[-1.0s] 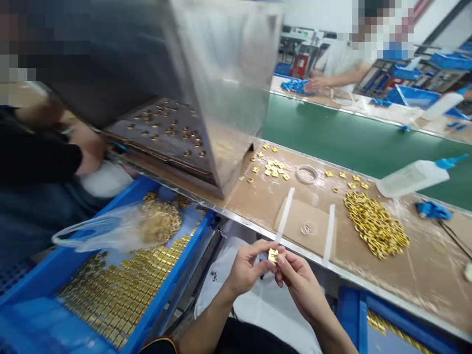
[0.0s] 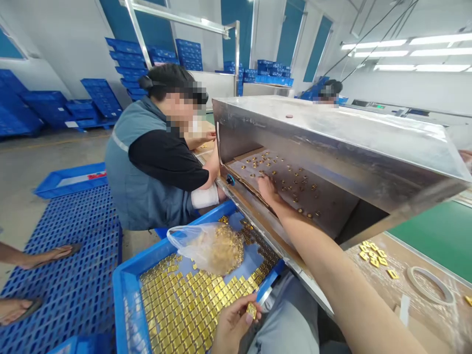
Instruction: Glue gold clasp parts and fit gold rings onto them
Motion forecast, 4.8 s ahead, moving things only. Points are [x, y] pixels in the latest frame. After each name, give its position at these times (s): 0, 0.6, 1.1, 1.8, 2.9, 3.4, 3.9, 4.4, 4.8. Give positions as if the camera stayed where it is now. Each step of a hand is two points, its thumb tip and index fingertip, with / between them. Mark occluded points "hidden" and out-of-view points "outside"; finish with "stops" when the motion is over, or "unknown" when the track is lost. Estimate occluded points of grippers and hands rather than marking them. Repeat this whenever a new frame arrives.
square gold clasp plate: [251, 311] outside outside outside outside outside outside outside outside
left hand: [250, 313]/[256, 298] outside/[348, 345] outside outside outside outside outside outside outside
right hand: [252, 184]/[252, 183] outside outside outside outside outside outside outside outside

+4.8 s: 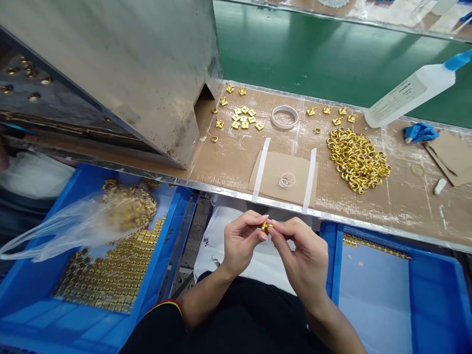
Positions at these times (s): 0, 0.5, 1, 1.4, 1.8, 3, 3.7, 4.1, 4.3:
square gold clasp plate: [265, 227] [260, 226] [257, 227] [258, 226] [257, 224] [254, 236] [252, 247] [252, 253] [251, 258]
small gold ring: [270, 227] [264, 225] [261, 227] [263, 225] [263, 223] [261, 234] [259, 245] [260, 252] [258, 257]
left hand: [270, 237]/[269, 221] [257, 228]/[261, 222] [254, 231]/[261, 228] [256, 225]/[262, 229] [259, 217]/[259, 233] [258, 230]/[252, 242] [254, 245]/[252, 251] [254, 257]/[251, 258] [253, 265]/[247, 260]
right hand: [271, 229]/[268, 231] [265, 227]/[260, 226] [263, 227]/[258, 229] [265, 225]/[257, 226] [267, 227]/[260, 222] [266, 231]/[262, 236] [264, 245]/[261, 252] [265, 249]/[260, 254] [266, 256]/[260, 262]

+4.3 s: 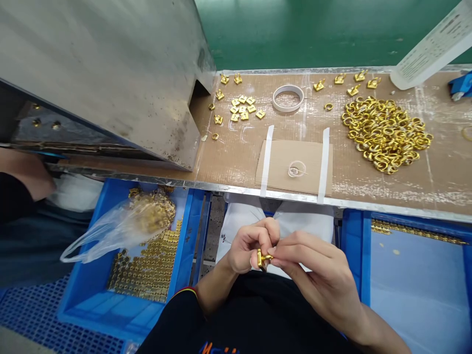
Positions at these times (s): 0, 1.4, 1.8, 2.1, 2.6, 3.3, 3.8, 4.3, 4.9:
square gold clasp plate: [260, 259] [260, 221] [258, 222] [256, 218] [258, 227] [267, 247] [264, 266] [268, 253] [266, 242]
small gold ring: [268, 258] [266, 220] [264, 220] [263, 217] [265, 226] [274, 244] [271, 266] [277, 254] [274, 241]
left hand: [261, 268]/[258, 260] [262, 206]/[265, 227] [259, 207]/[263, 226] [258, 204]/[261, 223] [261, 218]/[261, 232] [272, 241]/[264, 250] [268, 270]/[263, 270] [274, 248]/[267, 255] [267, 231]/[268, 248]
right hand: [275, 256]/[269, 264] [273, 226]/[264, 229] [269, 224]/[265, 230] [269, 222]/[262, 221] [273, 227]/[267, 224] [278, 238]/[272, 246] [283, 265]/[273, 276] [288, 234]/[277, 234] [285, 243]/[280, 242]

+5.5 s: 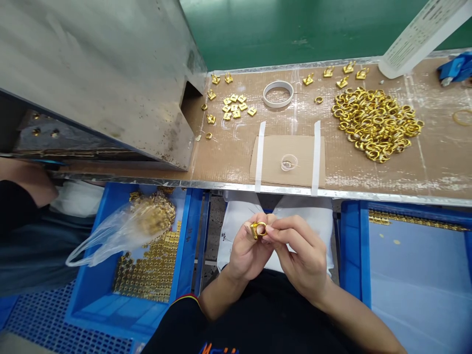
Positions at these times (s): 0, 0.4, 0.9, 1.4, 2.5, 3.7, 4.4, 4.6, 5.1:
square gold clasp plate: [254, 231] [254, 231] [255, 233] [257, 235] [257, 245] [254, 248] [251, 250] [247, 246] [258, 251]
small gold ring: [261, 229] [261, 229] [262, 231] [263, 233] [265, 245] [261, 247] [258, 248] [255, 245] [262, 242]
left hand: [255, 220]/[257, 238] [252, 218]/[255, 236] [251, 222]/[257, 238] [253, 225]/[256, 239] [255, 233]/[258, 245] [251, 241]/[255, 246] [250, 241]/[253, 248] [246, 243]/[248, 248] [265, 265]/[266, 252]
right hand: [270, 233]/[264, 240] [268, 232]/[263, 229] [268, 235]/[260, 231] [268, 235]/[262, 232] [270, 240]/[263, 246] [266, 240]/[256, 247] [264, 244]/[254, 250] [265, 254]/[256, 235] [260, 260]/[260, 227]

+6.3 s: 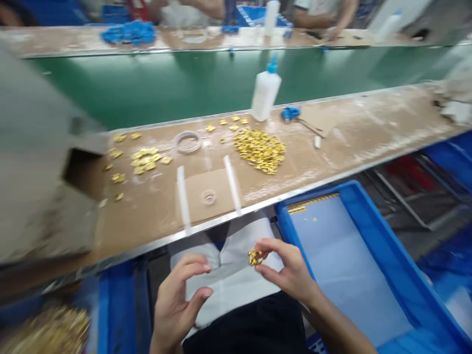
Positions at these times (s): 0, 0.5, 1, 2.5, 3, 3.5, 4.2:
square gold clasp plate: [254, 258] [316, 210] [312, 208] hidden hidden hidden hidden
square gold clasp plate: hidden hidden hidden hidden hidden [154, 189] [200, 215]
right hand: [259, 263]/[259, 240] [316, 208]/[316, 206] [313, 212]/[313, 202] unknown

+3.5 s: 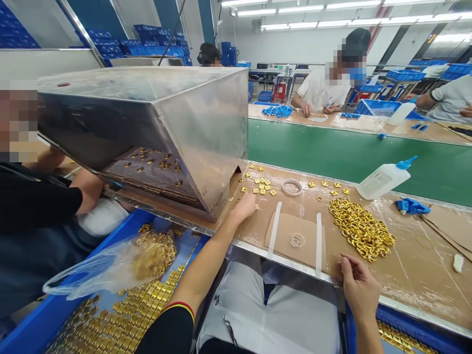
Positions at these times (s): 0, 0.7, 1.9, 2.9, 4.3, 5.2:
square gold clasp plate: [257, 206] [284, 248] [287, 249] [288, 250] stops
left hand: [261, 205]/[258, 202] [289, 252]/[289, 246] [290, 253]/[291, 248] [291, 254]/[293, 250] stops
right hand: [342, 257]/[338, 256] [312, 251]/[311, 243] [303, 234]/[299, 239] [305, 233]/[301, 239] [304, 247]/[300, 247] [303, 247]/[299, 248]

